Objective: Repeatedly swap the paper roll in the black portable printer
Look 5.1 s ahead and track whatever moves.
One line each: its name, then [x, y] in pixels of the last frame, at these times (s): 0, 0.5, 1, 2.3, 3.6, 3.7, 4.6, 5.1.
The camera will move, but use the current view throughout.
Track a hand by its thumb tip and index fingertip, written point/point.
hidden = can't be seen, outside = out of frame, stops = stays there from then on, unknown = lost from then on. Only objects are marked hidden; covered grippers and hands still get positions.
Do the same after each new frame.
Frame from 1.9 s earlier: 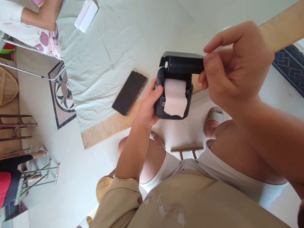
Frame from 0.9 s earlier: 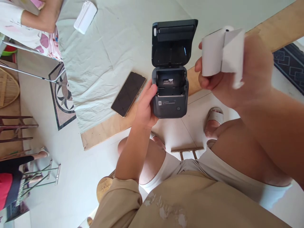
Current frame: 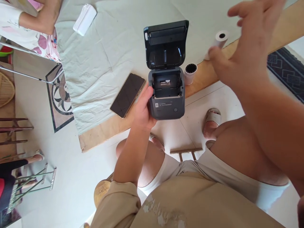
black portable printer: [166, 85] [167, 86] [169, 85] [170, 84] [166, 93] [167, 99] [169, 102] [169, 101]
thick white paper roll: [219, 42] [214, 40] hidden [174, 94] [170, 117] [173, 121] [170, 119] [170, 120]
left hand: [152, 83]/[161, 84] [154, 83]/[162, 84] [155, 82]/[161, 83] [168, 97]/[157, 74] [148, 93]/[159, 82] [127, 84]/[143, 84] [131, 104]/[126, 94] [132, 106]/[125, 94]
right hand: [210, 58]/[218, 25] [206, 61]/[215, 25] [192, 74]/[189, 34] unknown

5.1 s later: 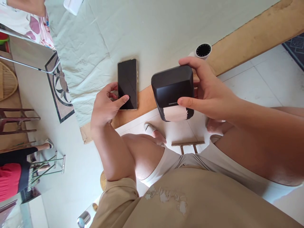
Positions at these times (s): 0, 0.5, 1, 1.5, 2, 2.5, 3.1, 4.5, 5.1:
black portable printer: [173, 92] [173, 92] [173, 92] [173, 93] [173, 93] [173, 93] [180, 83] [187, 75] [186, 72]
thick white paper roll: [175, 113] [175, 113] [175, 113] [175, 114] [175, 114] [175, 113] [181, 108] [190, 77] [189, 81]
left hand: [132, 96]/[124, 84] [130, 94]/[121, 84] [127, 92]/[116, 81] [100, 88]/[95, 82] [103, 87]/[97, 79] [100, 88]/[97, 82] [153, 74]/[155, 72] [172, 67]/[176, 70] [174, 70]/[179, 68]
right hand: [178, 102]/[174, 66] [178, 103]/[174, 66] [178, 102]/[174, 67] [177, 103]/[173, 67] [176, 102]/[173, 67] [176, 102]/[172, 67] [182, 90]/[187, 47] unknown

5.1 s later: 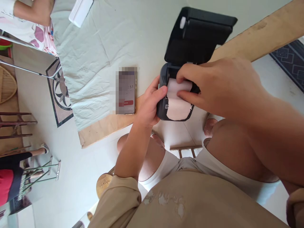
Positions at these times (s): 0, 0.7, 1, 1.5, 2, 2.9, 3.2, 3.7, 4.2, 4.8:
black portable printer: [179, 82] [166, 77] [162, 74] [164, 79] [165, 80] [170, 84] [169, 80] [170, 80] [168, 87] [169, 87]
thin paper roll with wide black core: [192, 66] [192, 66] [192, 66] [187, 60] [188, 66] [174, 70] [169, 80] [168, 92] [167, 107] [168, 105]
thick white paper roll: [179, 91] [241, 20] [225, 29] stops
left hand: [167, 80]/[172, 78] [142, 78]/[158, 76] [139, 75]/[158, 71] [138, 79]/[158, 75] [140, 77]/[160, 76] [160, 77]/[165, 76] [157, 77]/[163, 80] [166, 92]/[160, 71] [159, 83]/[162, 73] [152, 77]/[163, 83]
right hand: [180, 90]/[185, 86] [219, 43]/[225, 19] [218, 41]/[225, 10] [185, 65]/[181, 52] [186, 74]/[183, 63] [183, 75]/[182, 75] [183, 76]/[178, 85] [191, 62]/[190, 26] [171, 84]/[171, 61] [170, 90]/[173, 59]

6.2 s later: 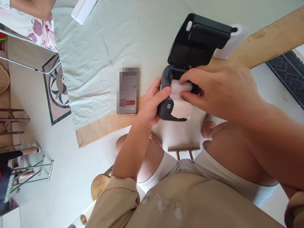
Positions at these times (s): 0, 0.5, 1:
black portable printer: [180, 82] [168, 78] [168, 80]
thin paper roll with wide black core: [181, 92] [224, 43] [195, 66]
left hand: [173, 81]/[175, 75] [149, 76]/[163, 76] [152, 76]/[164, 79]
right hand: [183, 92]/[185, 85] [207, 54]/[215, 47] [195, 77]/[192, 53]

